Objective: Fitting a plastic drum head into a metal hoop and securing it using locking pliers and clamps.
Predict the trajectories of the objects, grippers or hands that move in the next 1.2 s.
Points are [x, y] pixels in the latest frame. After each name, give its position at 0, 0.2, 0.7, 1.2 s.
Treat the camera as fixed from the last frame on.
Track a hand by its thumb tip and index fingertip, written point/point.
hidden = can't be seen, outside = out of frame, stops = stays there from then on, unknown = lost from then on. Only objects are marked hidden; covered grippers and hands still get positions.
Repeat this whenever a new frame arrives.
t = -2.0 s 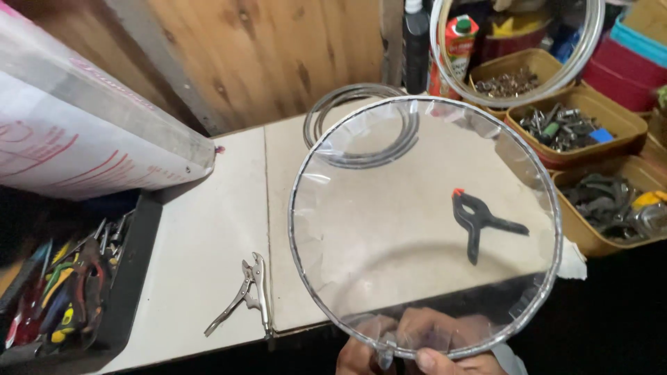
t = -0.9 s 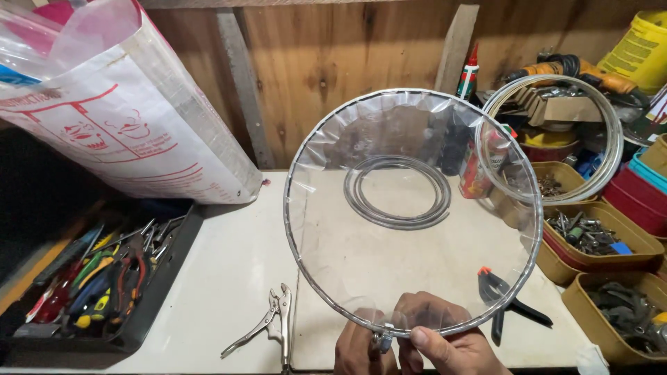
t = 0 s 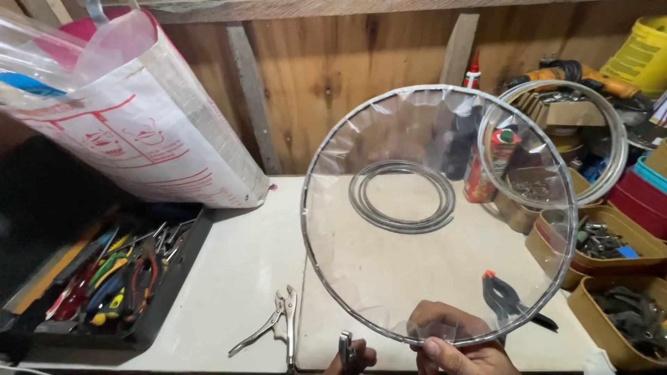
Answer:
clear plastic drum head with metal hoop: [440, 216] [434, 222] [444, 226] [444, 241]
red-handled slip-joint pliers: [346, 354] [334, 350] [343, 352] [356, 366]
left hand: [357, 339]/[370, 347] [344, 346]/[338, 357] [336, 369]/[344, 364] outside/[355, 357]
right hand: [425, 338]/[412, 335] [421, 338]/[413, 343] [426, 343]/[418, 348] [430, 353]/[427, 360]

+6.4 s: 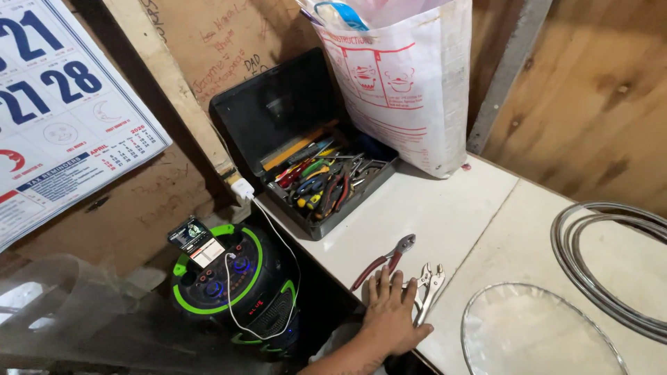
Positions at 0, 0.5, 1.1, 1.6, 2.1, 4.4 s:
silver locking pliers: [425, 293] [425, 293] [414, 299] outside outside hidden
left hand: [432, 327]/[414, 280] [426, 317]/[415, 276] [420, 303]/[421, 304] outside outside unknown

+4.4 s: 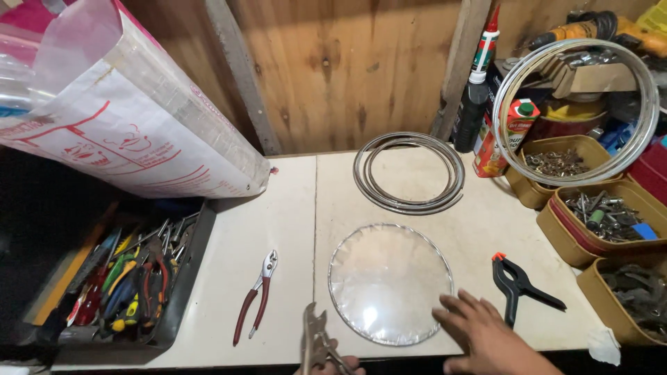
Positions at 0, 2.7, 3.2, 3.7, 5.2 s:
clear plastic drum head with metal hoop: [391, 284] [388, 324] [381, 327] [397, 270] [432, 281]
right hand: [446, 362]/[434, 313] outside/[353, 369] [437, 370]/[424, 345] [427, 248]/[427, 242] [446, 246]/[446, 231]

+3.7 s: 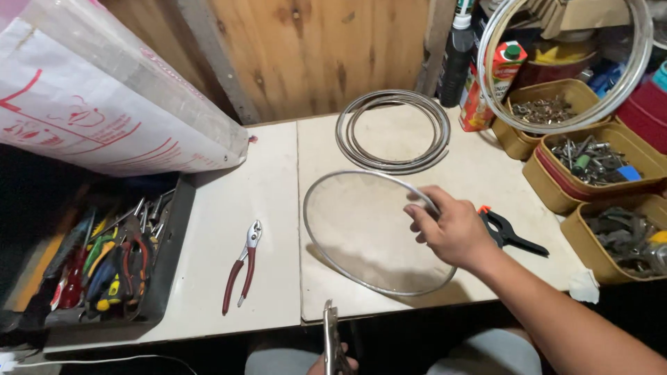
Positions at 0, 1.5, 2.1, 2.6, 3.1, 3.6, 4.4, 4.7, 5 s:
clear plastic drum head with metal hoop: [380, 233] [412, 241] [410, 243] [412, 238] [434, 239] [431, 237] [441, 231] [434, 219] [424, 218]
silver locking pliers: [332, 342] [386, 346] [387, 347] [210, 322] [147, 292] [244, 311] [394, 339] [384, 327] [385, 323]
left hand: [332, 354]/[344, 344] outside/[395, 354] outside/[396, 354] [223, 331]/[210, 323] [169, 296]/[182, 291] unknown
right hand: [410, 209]/[410, 203] [429, 205]/[430, 190] [428, 210]/[431, 190] [447, 201]/[446, 200] [466, 213]/[468, 205] [446, 216]/[455, 192] [458, 206]/[467, 182] [452, 192]/[461, 167] [440, 189]/[446, 164]

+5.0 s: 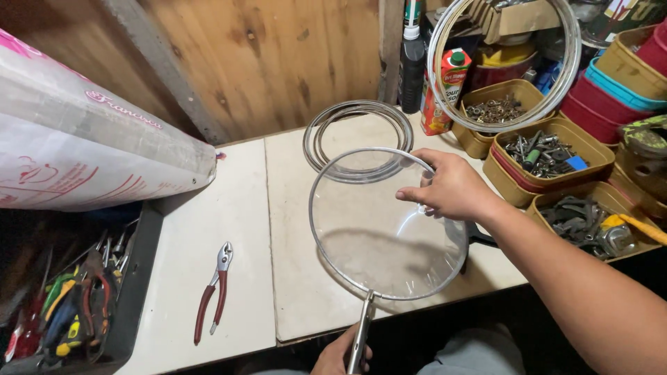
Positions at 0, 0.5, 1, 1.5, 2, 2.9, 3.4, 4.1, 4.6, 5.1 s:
clear plastic drum head with metal hoop: [389, 224] [370, 218] [362, 218] [354, 219] stops
silver locking pliers: [362, 333] [355, 330] [343, 331] [347, 333] [347, 334] [342, 333] [343, 333] [340, 331] [336, 331] [334, 330]
left hand: [367, 370]/[368, 316] [364, 358]/[361, 313] [351, 360]/[347, 316] [358, 367]/[354, 325] [355, 367]/[358, 333] [352, 367]/[349, 326] [350, 366]/[350, 323] [341, 364]/[347, 323] [339, 364]/[344, 321] [334, 361]/[340, 320]
right hand: [398, 194]/[402, 170] [403, 192]/[400, 174] [420, 188]/[404, 197] [414, 187]/[395, 196] stops

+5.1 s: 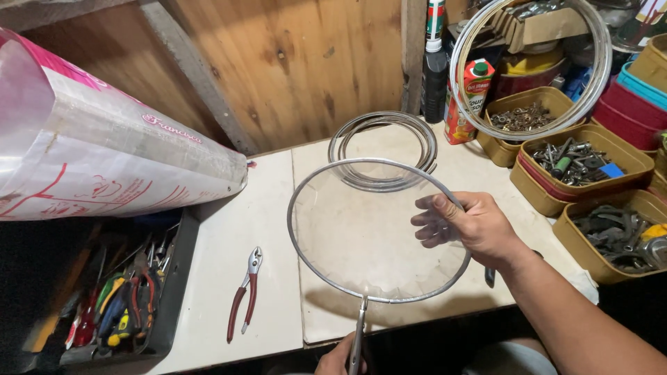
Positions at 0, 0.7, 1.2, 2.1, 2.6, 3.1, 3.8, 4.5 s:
clear plastic drum head with metal hoop: [379, 230] [382, 231] [381, 232] [380, 237] [385, 235] [386, 237] [365, 234] [370, 234]
silver locking pliers: [359, 335] [352, 334] [349, 330] [342, 330] [339, 329] [335, 329] [355, 337] [353, 335]
left hand: [359, 366]/[365, 326] [356, 366]/[356, 325] [351, 360]/[350, 324] [341, 357]/[340, 322] [337, 368]/[336, 321] [333, 366]/[332, 318] [361, 363]/[366, 344] [351, 366]/[361, 338]
right hand: [437, 199]/[418, 206] [436, 199]/[419, 207] [435, 200]/[416, 208] [428, 201]/[413, 210] [434, 202]/[418, 212] [434, 202]/[417, 213] [422, 228]/[414, 220] [429, 221]/[420, 220]

